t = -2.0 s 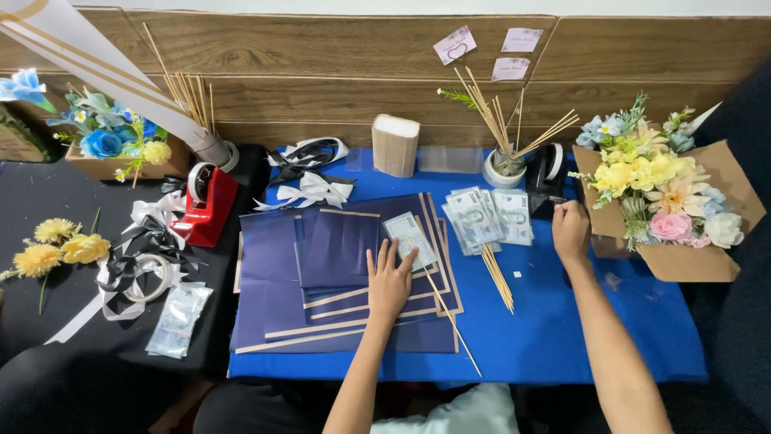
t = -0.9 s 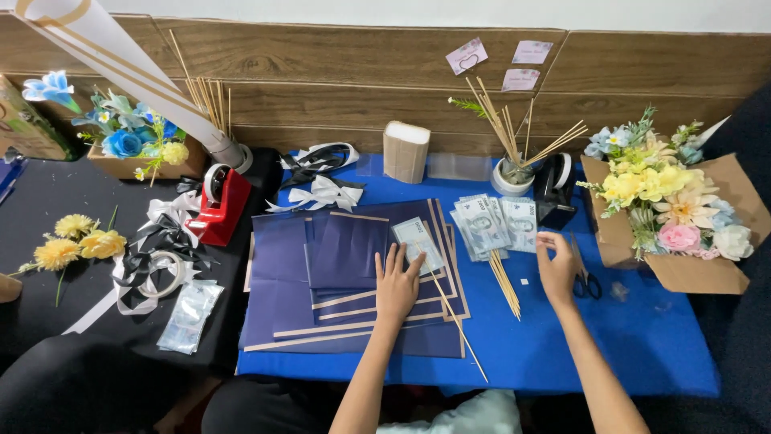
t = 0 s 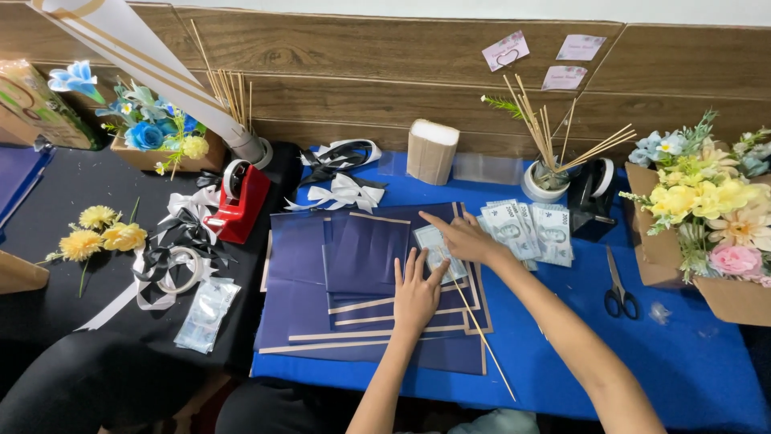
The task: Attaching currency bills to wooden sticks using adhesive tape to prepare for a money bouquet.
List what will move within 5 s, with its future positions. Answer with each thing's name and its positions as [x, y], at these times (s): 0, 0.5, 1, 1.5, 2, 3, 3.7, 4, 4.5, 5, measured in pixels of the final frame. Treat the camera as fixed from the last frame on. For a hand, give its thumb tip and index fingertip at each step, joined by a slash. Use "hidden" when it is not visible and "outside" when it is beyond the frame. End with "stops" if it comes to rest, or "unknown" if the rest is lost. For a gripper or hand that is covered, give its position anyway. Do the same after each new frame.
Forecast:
thin wooden stick: [482, 338] [482, 338] [482, 338] [482, 338] [482, 338] [482, 338] [477, 327] [472, 331] [449, 328] [447, 326]
left hand: [438, 279]/[448, 262] [438, 280]/[448, 262] [437, 281]/[449, 262] [437, 280]/[448, 262] [435, 277]/[435, 262] [443, 278]/[440, 276] [464, 299]/[442, 279] [462, 305]/[441, 281] [449, 305]/[438, 282] [448, 299]/[437, 279]
right hand: [451, 239]/[422, 217] [441, 247]/[419, 213] [441, 248]/[433, 205] [446, 248]/[433, 209] [471, 234]/[471, 211] [598, 206]/[599, 205] [591, 215]/[597, 218] stops

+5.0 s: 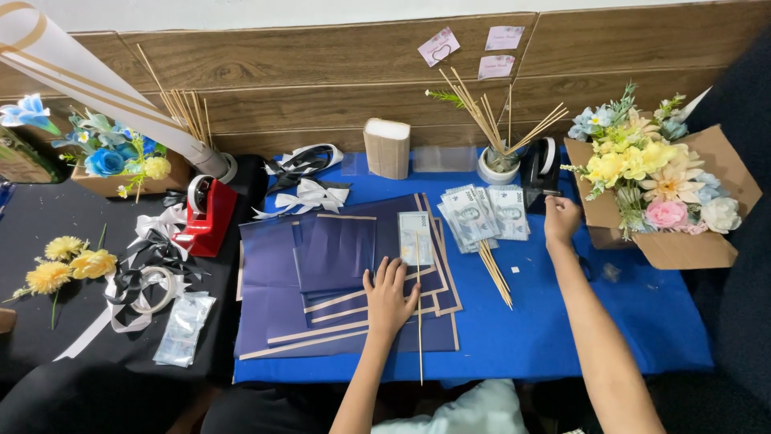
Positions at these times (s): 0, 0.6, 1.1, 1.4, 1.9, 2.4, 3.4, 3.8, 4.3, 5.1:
banknote in clear sleeve: [416, 237] [416, 237] [416, 237] [416, 237] [416, 237] [416, 237] [416, 237] [416, 237] [418, 220] [472, 210]
thin wooden stick: [419, 310] [419, 310] [419, 310] [419, 310] [419, 310] [419, 310] [419, 310] [419, 304] [458, 289] [510, 279]
left hand: [418, 284]/[406, 267] [417, 285]/[405, 267] [418, 287]/[405, 266] [417, 287]/[404, 266] [417, 287]/[404, 267] [417, 287]/[404, 266] [418, 286]/[403, 266] [399, 275]/[394, 252] stops
right hand: [547, 196]/[551, 197] [545, 215]/[544, 215] [447, 245]/[442, 236] [431, 247]/[430, 242] [426, 255]/[410, 227] [416, 254]/[398, 223] [413, 256]/[423, 219] [414, 309]/[429, 311] [460, 286]/[462, 289] [508, 269]/[503, 274]

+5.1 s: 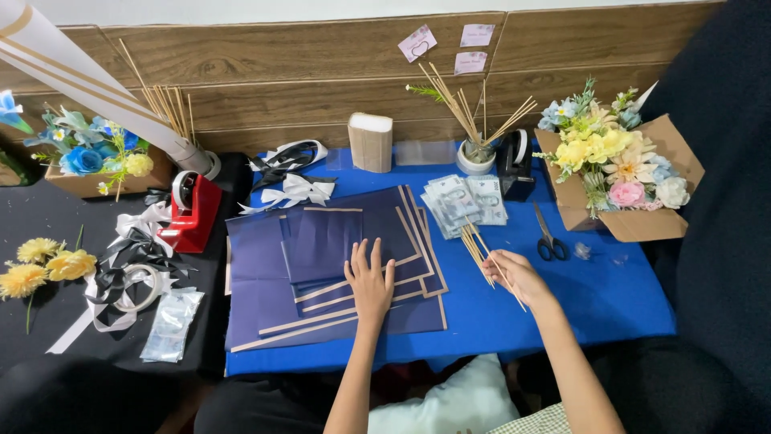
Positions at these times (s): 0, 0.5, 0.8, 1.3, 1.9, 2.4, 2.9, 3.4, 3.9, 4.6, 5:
banknote in clear sleeve: [455, 199] [480, 188] [477, 188] [483, 190] [501, 188] [525, 183] [532, 183] [522, 186] [488, 193] [464, 190] [466, 195]
thin wooden stick: [494, 262] [508, 254] [507, 253] [513, 261] [535, 262] [557, 262] [564, 265] [556, 265] [520, 267] [479, 255] [479, 255]
bunch of banknotes on sticks: [455, 222] [455, 222] [455, 222] [455, 222] [455, 222] [453, 215] [443, 216] [437, 213] [430, 197] [433, 202] [437, 202]
left hand: [393, 260]/[379, 241] [394, 261]/[379, 242] [395, 261]/[380, 242] [388, 270]/[389, 264] [467, 262]/[454, 266] [465, 245]/[459, 245] [433, 245]/[434, 246] [440, 238]/[436, 241] [433, 224]/[432, 225] [446, 232]/[437, 230] [445, 229]/[431, 224]
right hand: [492, 252]/[487, 257] [507, 248]/[502, 253] [507, 247]/[502, 251] [512, 257]/[507, 262] [534, 258]/[529, 264] [557, 259]/[551, 265] [563, 262]/[556, 267] [555, 262]/[548, 268] [519, 262]/[513, 267] [477, 251]/[473, 257] [476, 257]/[478, 254]

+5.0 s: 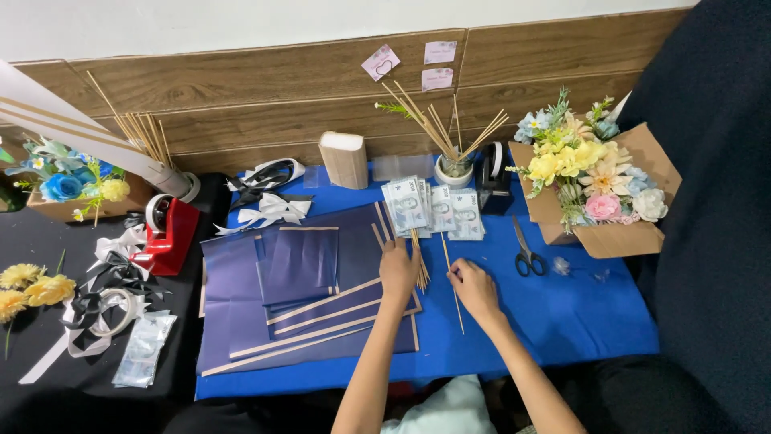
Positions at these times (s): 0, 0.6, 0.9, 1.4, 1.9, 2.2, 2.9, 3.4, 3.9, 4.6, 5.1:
banknote in clear sleeve: hidden hidden hidden [464, 210] [468, 222] [490, 227] [363, 274] [358, 266] [358, 266] [358, 266] [357, 259]
thin wooden stick: hidden hidden hidden hidden hidden hidden hidden hidden [439, 112] [409, 231] [384, 316]
left hand: [416, 247]/[403, 241] [355, 271]/[354, 262] [356, 271]/[351, 261] [356, 271]/[350, 262] [351, 269]/[348, 263] [352, 273]/[350, 264] [367, 283]/[361, 266] [362, 277]/[354, 262] stops
right hand: [449, 275]/[451, 271] [465, 255]/[458, 253] [466, 227]/[462, 219] [470, 235]/[463, 221] [489, 228]/[486, 220] [512, 230]/[512, 223] [388, 290]/[393, 264] [439, 150]/[443, 140] [439, 118]/[441, 113] [401, 214]/[400, 214] [376, 292]/[373, 282]

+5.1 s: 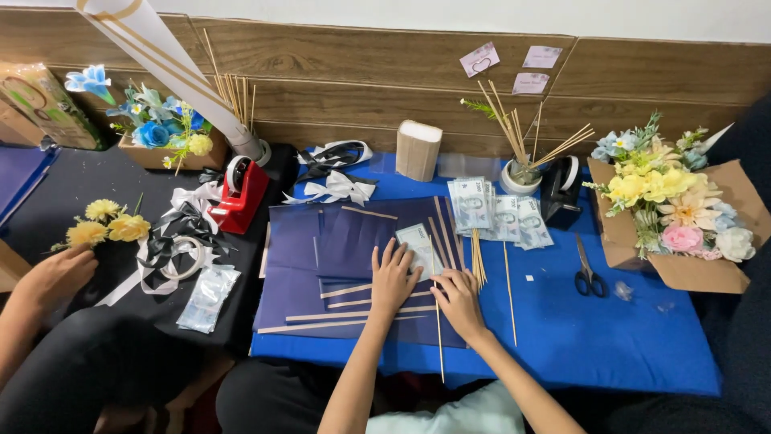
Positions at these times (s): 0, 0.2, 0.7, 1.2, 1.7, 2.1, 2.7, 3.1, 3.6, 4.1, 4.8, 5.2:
right hand: [432, 287]/[430, 276] [430, 289]/[431, 275] [429, 292]/[424, 277] [429, 291]/[427, 281] [432, 288]/[429, 280] [474, 265]/[466, 260] [580, 205]/[581, 201] [567, 195]/[565, 200] [561, 213]/[565, 215] [571, 238]/[570, 239] [430, 237]/[415, 207] [425, 238]/[411, 206]

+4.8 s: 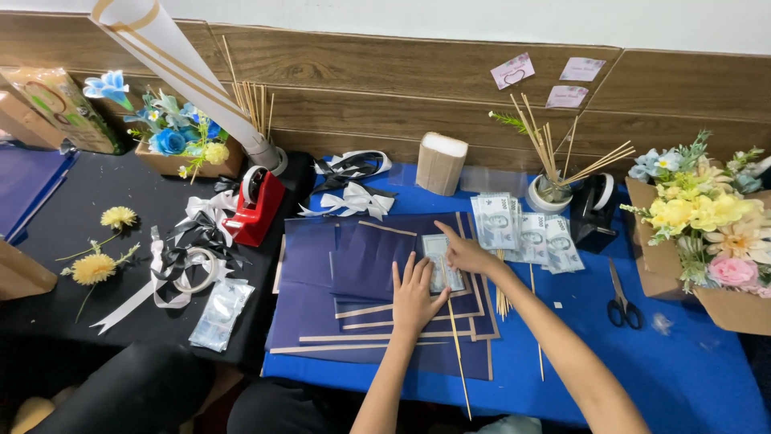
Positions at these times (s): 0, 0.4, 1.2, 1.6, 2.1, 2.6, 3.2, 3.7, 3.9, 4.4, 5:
left hand: [450, 287]/[433, 265] [450, 287]/[433, 265] [449, 288]/[432, 266] [448, 285]/[433, 266] [434, 282]/[432, 266] [431, 282]/[430, 265] [432, 282]/[431, 265] [446, 287]/[432, 266] stops
right hand: [450, 258]/[435, 225] [445, 258]/[431, 222] [439, 269]/[441, 224] [463, 254]/[466, 223] [607, 223]/[608, 220] [597, 220]/[603, 224] [600, 241]/[602, 242] [516, 259]/[511, 255] [465, 275]/[451, 257] [449, 277]/[431, 243] [441, 291]/[437, 247]

